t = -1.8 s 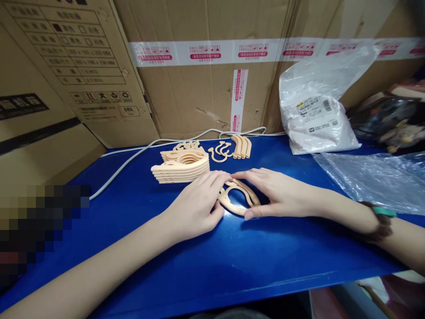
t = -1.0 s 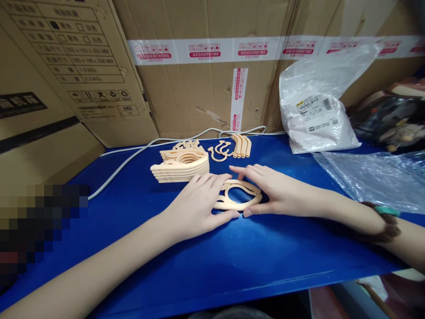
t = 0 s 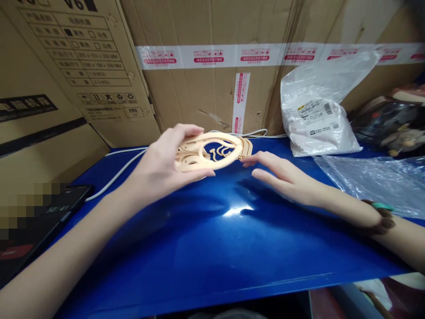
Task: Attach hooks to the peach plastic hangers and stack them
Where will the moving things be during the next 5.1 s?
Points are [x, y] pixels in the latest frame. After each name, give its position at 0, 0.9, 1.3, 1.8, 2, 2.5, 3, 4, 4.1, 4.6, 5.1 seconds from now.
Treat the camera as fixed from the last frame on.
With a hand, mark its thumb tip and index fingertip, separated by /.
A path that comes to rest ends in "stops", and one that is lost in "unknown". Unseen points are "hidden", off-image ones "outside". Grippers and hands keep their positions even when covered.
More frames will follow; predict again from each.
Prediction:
folded peach plastic hanger: [209, 151] [185, 156] stops
left hand: [214, 173]/[204, 133] [184, 166]/[183, 138] [187, 167]/[185, 140] [186, 166]/[185, 139] [187, 166]/[185, 138] [188, 166]/[184, 138] [189, 166]/[185, 139] [167, 122]/[173, 120] [188, 142]/[191, 136] [238, 215]/[240, 189] [238, 214]/[239, 189]
right hand: [252, 176]/[239, 166] [243, 207]/[229, 190] [243, 207]/[229, 190] [243, 207]/[230, 190] [244, 207]/[230, 190] [243, 206]/[230, 190] [243, 206]/[229, 190] [244, 207]/[230, 190] [244, 205]/[232, 186] [251, 188]/[243, 176] [246, 183]/[239, 169]

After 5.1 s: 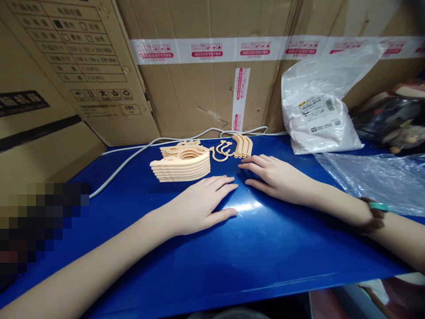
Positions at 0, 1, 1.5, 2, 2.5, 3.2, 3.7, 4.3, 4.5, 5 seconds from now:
peach plastic hook: [218, 157] [236, 181] [239, 192] [240, 196] [237, 200] [232, 208] [233, 207] [237, 202] [239, 201] [245, 178]
peach plastic hanger arm: [250, 144] [250, 144] [250, 144] [250, 144] [259, 160] [244, 195] [245, 194] [247, 196] [248, 197] [251, 207]
left hand: [239, 213]/[239, 187] [236, 210]/[240, 194] [235, 207]/[242, 191] [234, 207]/[240, 194] [226, 199]/[233, 201] [232, 204]/[236, 205] [237, 212]/[241, 201] [234, 202]/[233, 203] [234, 200]/[237, 199] [240, 207]/[249, 204]
right hand: [246, 181]/[238, 167] [248, 186]/[241, 187] [249, 194]/[245, 197] [250, 165]/[249, 153] [257, 163]/[259, 162] [242, 195]/[233, 188] [239, 190]/[233, 184] [241, 189]/[231, 183] [240, 190]/[232, 183] [242, 190]/[242, 191]

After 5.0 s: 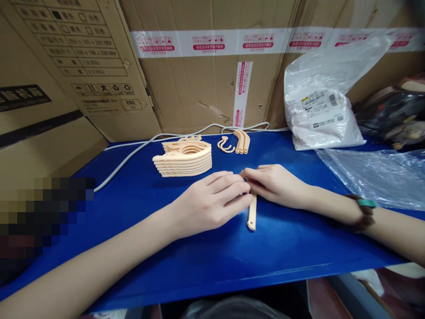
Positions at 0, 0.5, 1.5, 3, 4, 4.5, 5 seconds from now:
peach plastic hook: [247, 173] [251, 153] [251, 151] [254, 154] [256, 157] [254, 161] [255, 161]
peach plastic hanger arm: [252, 200] [253, 200] [224, 210] [229, 182] [228, 185] [226, 191] [225, 190]
left hand: [242, 200]/[251, 197] [251, 221]/[260, 199] [238, 204]/[231, 194] [225, 187]/[236, 179] [231, 188]/[236, 183] [232, 191]/[237, 183] [233, 193]/[235, 184]
right hand: [244, 184]/[244, 186] [247, 161]/[249, 168] [246, 162]/[247, 169] [250, 167]/[250, 163] [250, 169]/[254, 161] [250, 175]/[247, 163] [250, 174]/[248, 159]

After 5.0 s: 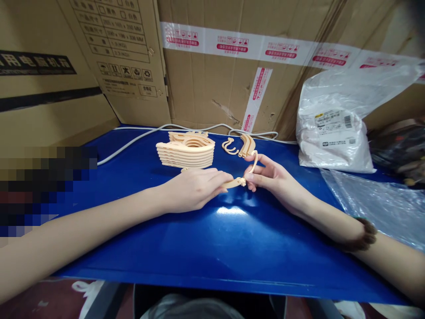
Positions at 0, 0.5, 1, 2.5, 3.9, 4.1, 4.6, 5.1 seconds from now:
peach plastic hook: [254, 164] [253, 165] [254, 164] [257, 162] [257, 160] [261, 160] [245, 152] [242, 152]
peach plastic hanger arm: [216, 184] [216, 185] [215, 182] [211, 181] [211, 182] [209, 179] [208, 184] [207, 184]
peach plastic hanger arm: [252, 144] [252, 144] [252, 144] [252, 144] [252, 144] [252, 144] [252, 144] [256, 154]
left hand: [226, 191]/[230, 184] [226, 191]/[229, 186] [225, 189]/[223, 186] [224, 187]/[223, 185] [222, 186]/[226, 183] [224, 185]/[230, 178] [231, 186]/[236, 182] [232, 184]/[235, 181]
right hand: [245, 176]/[247, 162] [242, 177]/[247, 164] [242, 177]/[248, 165] [243, 171]/[249, 174] [245, 167]/[251, 177] [247, 168]/[251, 177] [262, 151]/[258, 150] [258, 155]/[253, 149]

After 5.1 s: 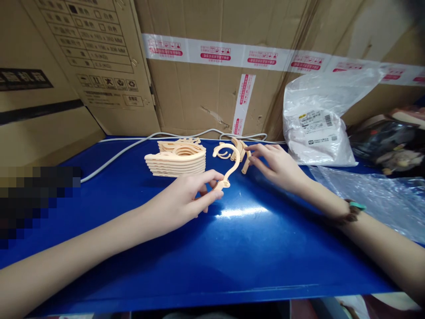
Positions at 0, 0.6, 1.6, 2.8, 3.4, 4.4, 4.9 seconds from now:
peach plastic hook: [233, 159] [231, 167] [223, 169] [227, 171] stops
peach plastic hanger arm: [201, 195] [200, 206] [195, 205] stops
peach plastic hanger arm: [248, 159] [260, 181] [253, 193] [251, 194] [254, 192] [253, 197] [253, 199]
left hand: [225, 193]/[228, 188] [229, 193]/[224, 201] [221, 186]/[223, 193] [226, 191]/[229, 196] [225, 188]/[230, 196] [226, 193]/[231, 192] [224, 191]/[233, 189]
right hand: [250, 160]/[244, 153] [248, 167]/[253, 171] [235, 187]/[238, 193] [230, 204]/[233, 200] [230, 198]/[239, 196] [230, 204]/[232, 196] [229, 205]/[234, 201]

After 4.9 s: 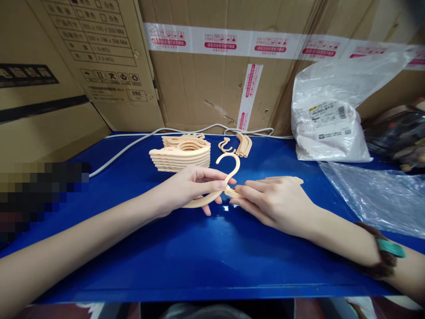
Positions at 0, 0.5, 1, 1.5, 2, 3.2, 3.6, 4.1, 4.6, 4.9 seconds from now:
peach plastic hook: [234, 164] [233, 162] [234, 164] [235, 165] [234, 170] [240, 177] [241, 176] [240, 179] [234, 175] [229, 176]
peach plastic hanger arm: [199, 202] [200, 202] [202, 202] [202, 203] [202, 204] [199, 201] [195, 197] [193, 194] [194, 193] [206, 203]
peach plastic hanger arm: [262, 194] [262, 197] [261, 198] [261, 198] [261, 200] [253, 194] [251, 185] [247, 181] [243, 175] [234, 173]
left hand: [231, 187]/[239, 184] [231, 186]/[240, 182] [228, 186]/[238, 184] [227, 188]/[238, 186] [226, 189]/[237, 188] [234, 205]/[230, 205] [226, 203]/[218, 206] [223, 206]/[215, 205] [224, 205]/[212, 204] [229, 216]/[217, 210]
right hand: [235, 201]/[240, 196] [235, 200]/[243, 203] [233, 201]/[247, 209] [233, 201]/[244, 209] [233, 202]/[244, 210] [234, 206]/[252, 199] [233, 207]/[239, 173] [233, 207]/[229, 162] [237, 201]/[231, 185] [238, 192]/[239, 191]

